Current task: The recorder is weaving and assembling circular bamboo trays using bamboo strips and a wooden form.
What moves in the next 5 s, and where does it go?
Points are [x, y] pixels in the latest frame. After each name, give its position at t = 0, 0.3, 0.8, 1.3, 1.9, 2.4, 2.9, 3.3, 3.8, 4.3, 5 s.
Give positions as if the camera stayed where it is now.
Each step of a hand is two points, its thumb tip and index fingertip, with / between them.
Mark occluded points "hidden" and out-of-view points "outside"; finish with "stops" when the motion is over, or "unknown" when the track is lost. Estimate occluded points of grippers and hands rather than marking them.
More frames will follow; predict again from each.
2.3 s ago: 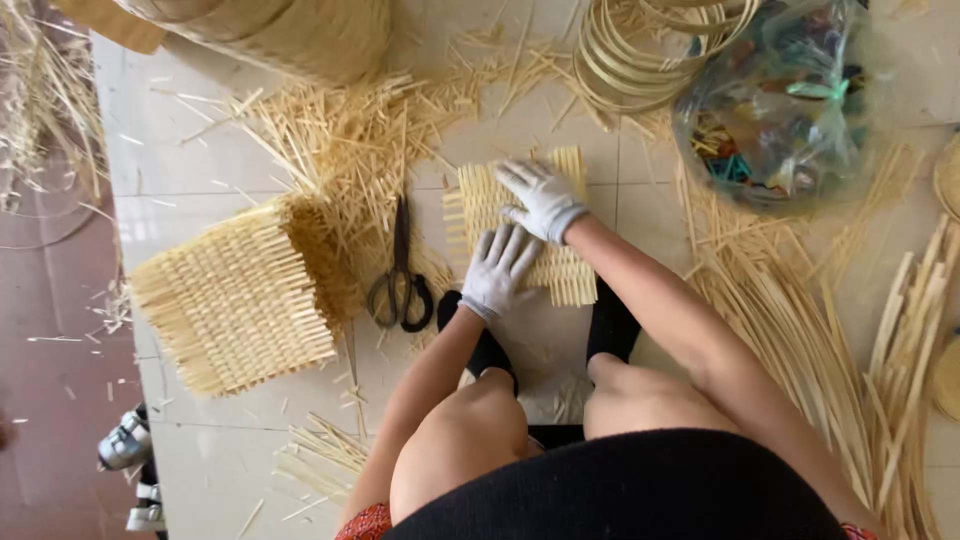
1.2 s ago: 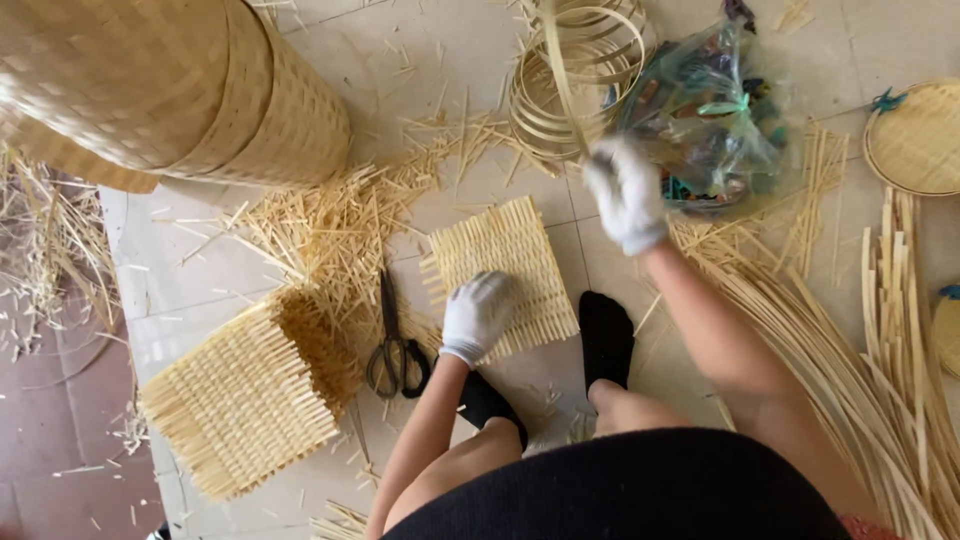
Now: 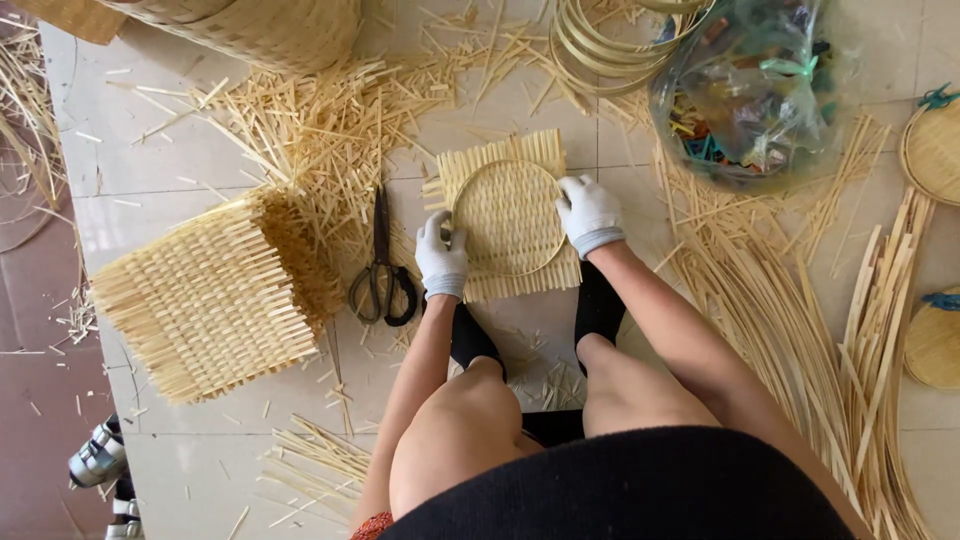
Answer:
woven bamboo mat (tray base): [506, 214] [506, 214] [506, 214] [514, 239] [507, 268] [522, 278] [519, 282] [519, 276] [513, 279] [520, 279] [530, 275]
bamboo hoop: [509, 218] [508, 219] [510, 226] [516, 239] [508, 270] [522, 277] [519, 279] [519, 272] [513, 277] [520, 277] [530, 275]
left hand: [460, 230]/[447, 213] [456, 231]/[450, 216] [455, 241]/[448, 210] [466, 252]/[459, 227] [457, 276]/[451, 247] [495, 250]/[500, 224] [503, 227]/[510, 214] [502, 215]/[510, 208] [472, 256]/[474, 237] [475, 244]/[474, 235] [534, 320]/[541, 328]
right hand: [557, 198]/[560, 186] [555, 205]/[559, 190] [560, 209]/[558, 185] [562, 216]/[561, 201] [558, 254]/[558, 237] [538, 229]/[534, 218] [520, 228]/[528, 210] [514, 203]/[525, 211] [485, 224]/[482, 211] [486, 222]/[499, 223] [456, 254]/[487, 255]

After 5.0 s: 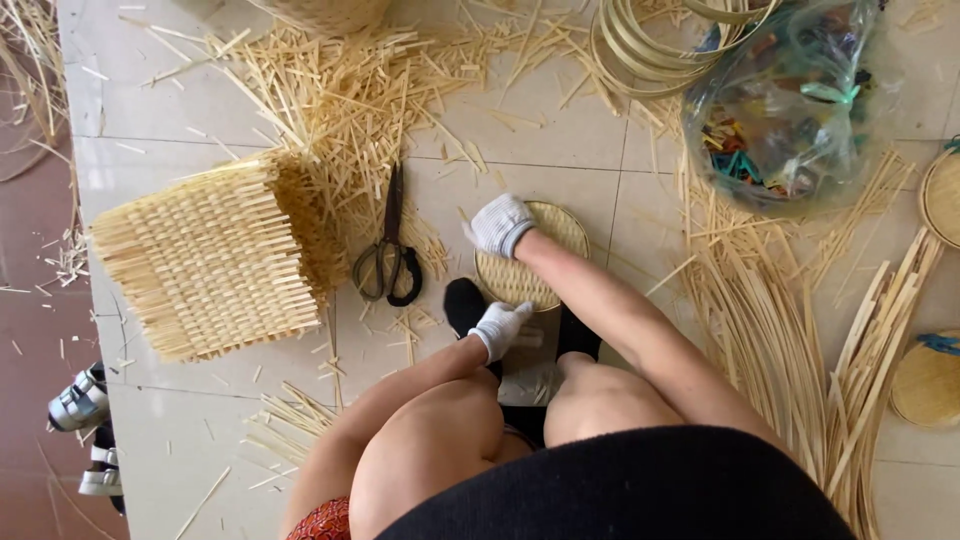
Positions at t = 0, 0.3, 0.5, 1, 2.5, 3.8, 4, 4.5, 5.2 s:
woven bamboo mat (tray base): [533, 256] [536, 234] [537, 230] [521, 253] [535, 243] [549, 221] [549, 222] [551, 190] [565, 138]
bamboo hoop: [533, 256] [539, 234] [537, 234] [521, 253] [535, 243] [552, 213] [552, 216] hidden hidden
round wooden form with block handle: hidden hidden hidden hidden hidden [548, 243] [547, 247] [548, 199] [566, 141]
left hand: [532, 302]/[536, 313] [498, 239]/[495, 256] [506, 195]/[498, 200] [507, 204]/[506, 206] [484, 238]/[485, 239] [514, 229]/[523, 203] [512, 228]/[519, 204] [522, 234]/[502, 229] [497, 305]/[493, 285]
right hand: [462, 227]/[493, 232] [539, 159]/[551, 188] [585, 210]/[600, 211] [520, 196]/[524, 191] [582, 219]/[583, 218] [578, 215]/[571, 189] [573, 216]/[568, 192] [535, 235]/[580, 173] [528, 190]/[573, 104]

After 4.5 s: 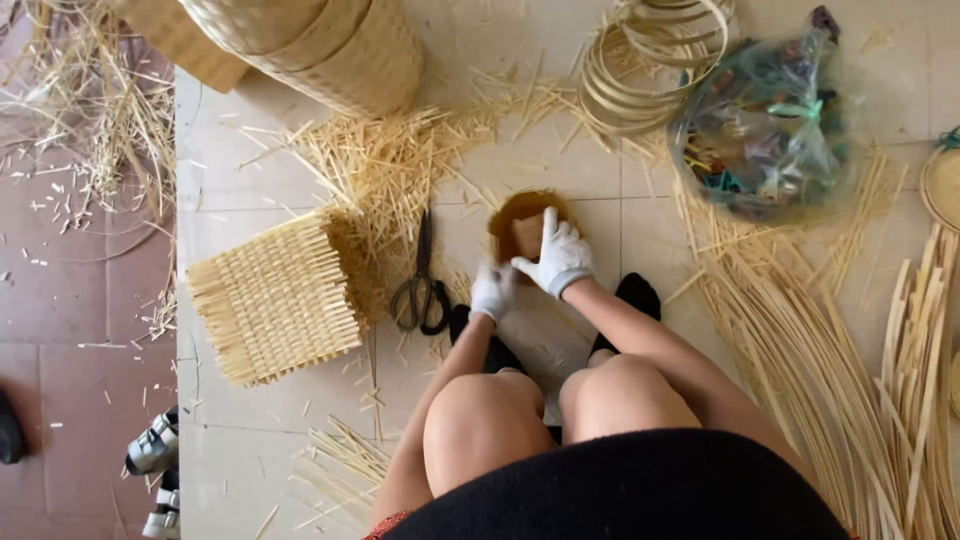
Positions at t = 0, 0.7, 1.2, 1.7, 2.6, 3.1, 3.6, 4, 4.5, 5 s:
woven bamboo mat (tray base): [531, 225] [520, 170] [528, 175] [541, 231] [531, 226] [513, 222] [501, 205] [519, 199] [509, 199] [511, 192]
round wooden form with block handle: [530, 233] [521, 173] [529, 178] [540, 227] [531, 224] [506, 214] [489, 200] [505, 204] [495, 198] [496, 190]
large black scissors: [422, 279] [422, 279] [422, 279] [419, 293] [416, 282] [440, 265] [461, 261] [457, 273] [454, 266] [452, 260]
left hand: [513, 268]/[497, 267] [488, 326]/[483, 308] [486, 323]/[483, 309] [446, 325]/[426, 310] [435, 314]/[428, 316] [447, 275]/[443, 274] [468, 271]/[465, 268] [463, 283]/[460, 284] [461, 277]/[459, 278] [461, 271]/[459, 270]
right hand: [516, 261]/[549, 205] [498, 217]/[522, 142] [510, 227]/[535, 156] [547, 243]/[559, 200] [592, 248]/[568, 237] [532, 233]/[527, 205] [524, 212]/[499, 197] [531, 216]/[529, 157] [528, 212]/[515, 167] [519, 209]/[517, 141]

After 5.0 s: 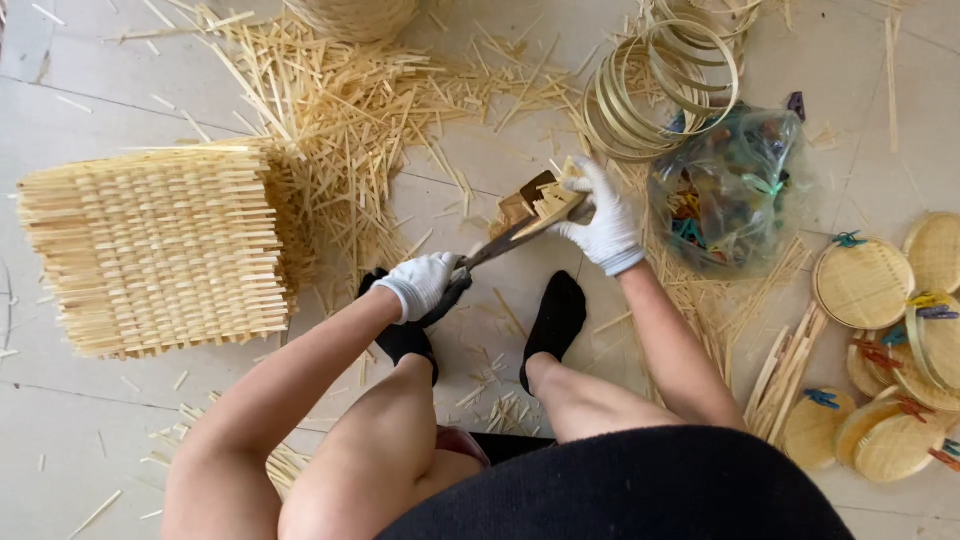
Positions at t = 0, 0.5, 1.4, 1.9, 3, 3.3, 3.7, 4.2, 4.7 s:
large black scissors: [466, 266] [472, 279] [464, 285] [472, 281] [468, 265] [483, 265] [479, 266] [474, 282] [470, 289]
left hand: [470, 279]/[457, 273] [473, 292]/[455, 287] [457, 296]/[443, 292] [465, 295]/[454, 292] [466, 279]/[454, 272] [480, 277]/[465, 271] [477, 279]/[462, 268] [469, 294]/[458, 291] [463, 303]/[451, 303]
right hand: [548, 229]/[577, 159] [551, 239]/[569, 174] [550, 241]/[575, 168] [550, 243]/[566, 186] [561, 224]/[579, 167] [542, 235]/[574, 168] [544, 233]/[563, 183] [554, 237]/[567, 197] [555, 241]/[568, 193]

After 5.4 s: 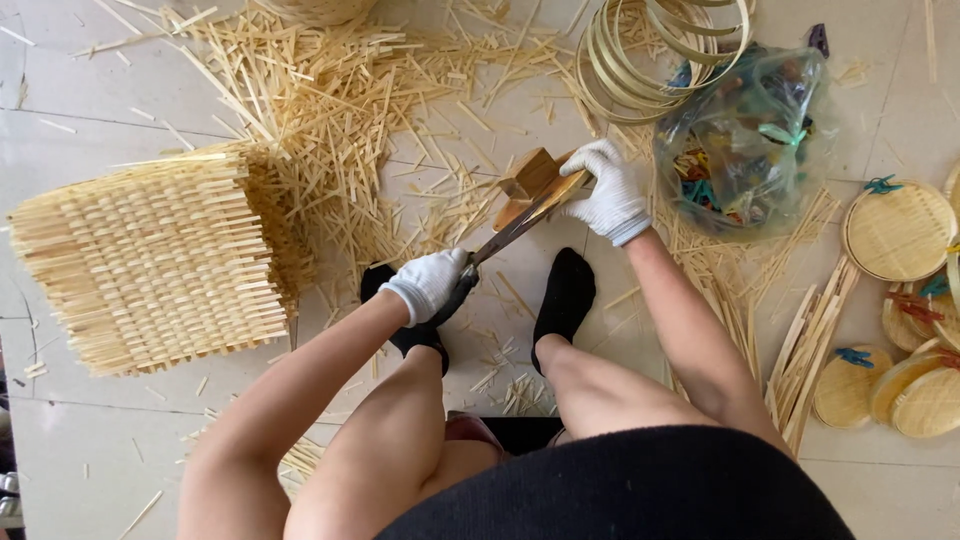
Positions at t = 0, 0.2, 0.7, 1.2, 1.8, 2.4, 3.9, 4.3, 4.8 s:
woven bamboo mat (tray base): [546, 197] [546, 199] [544, 199] [551, 200] [525, 219] [487, 242] [476, 260] stops
round wooden form with block handle: [537, 183] [538, 185] [535, 185] [551, 180] [530, 211] [495, 242] [499, 247] [506, 247] [327, 174]
large black scissors: [475, 261] [476, 267] [468, 268] [371, 197] [347, 191] stops
left hand: [469, 273]/[458, 267] [464, 282]/[466, 277] [459, 280]/[452, 277] [383, 226]/[350, 222] [426, 195]/[419, 171] [457, 208]/[462, 206] [502, 279]/[511, 255] [509, 277]/[518, 254] [367, 186]/[360, 155]
right hand: [562, 210]/[566, 172] [563, 211]/[567, 173] [559, 211]/[563, 173] [608, 174]/[586, 161] [558, 215]/[552, 203] [529, 211]/[518, 208] [510, 219]/[512, 219] [515, 223]/[514, 222] [513, 227]/[518, 225]

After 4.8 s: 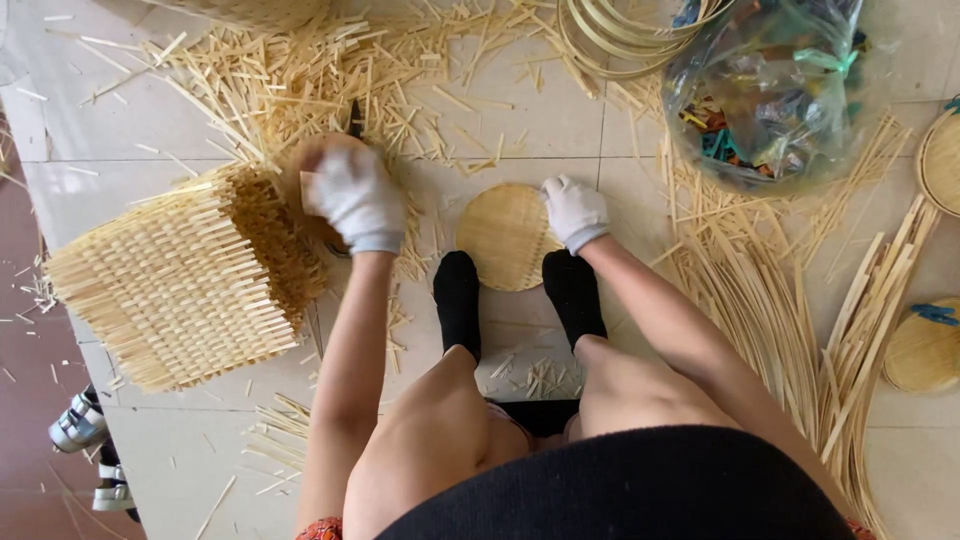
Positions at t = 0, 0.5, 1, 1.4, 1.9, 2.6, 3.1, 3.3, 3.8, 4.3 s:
woven bamboo mat (tray base): [510, 237] [497, 241] [515, 230] [514, 231] [517, 229] [514, 178] [500, 169] [503, 170] [510, 225] [516, 225]
bamboo hoop: [510, 237] [497, 241] [515, 230] [514, 231] [517, 229] [514, 178] [500, 169] [503, 170] [510, 225] [516, 225]
left hand: [380, 184]/[367, 155] [461, 210]/[457, 207] [468, 204]/[464, 196] [490, 185]/[485, 182] [464, 223]/[459, 215] [470, 209]/[465, 209] [482, 216]/[455, 197] [485, 218]/[459, 199] [457, 208]/[454, 204] [463, 208]/[460, 203]
right hand: [543, 195]/[549, 192] [482, 189]/[485, 190] [528, 178]/[522, 169] [513, 178]/[515, 176] [565, 217]/[567, 209] [563, 191]/[564, 193] [530, 209]/[550, 192] [534, 208]/[553, 192] [568, 240]/[581, 216] [739, 336]/[750, 321]

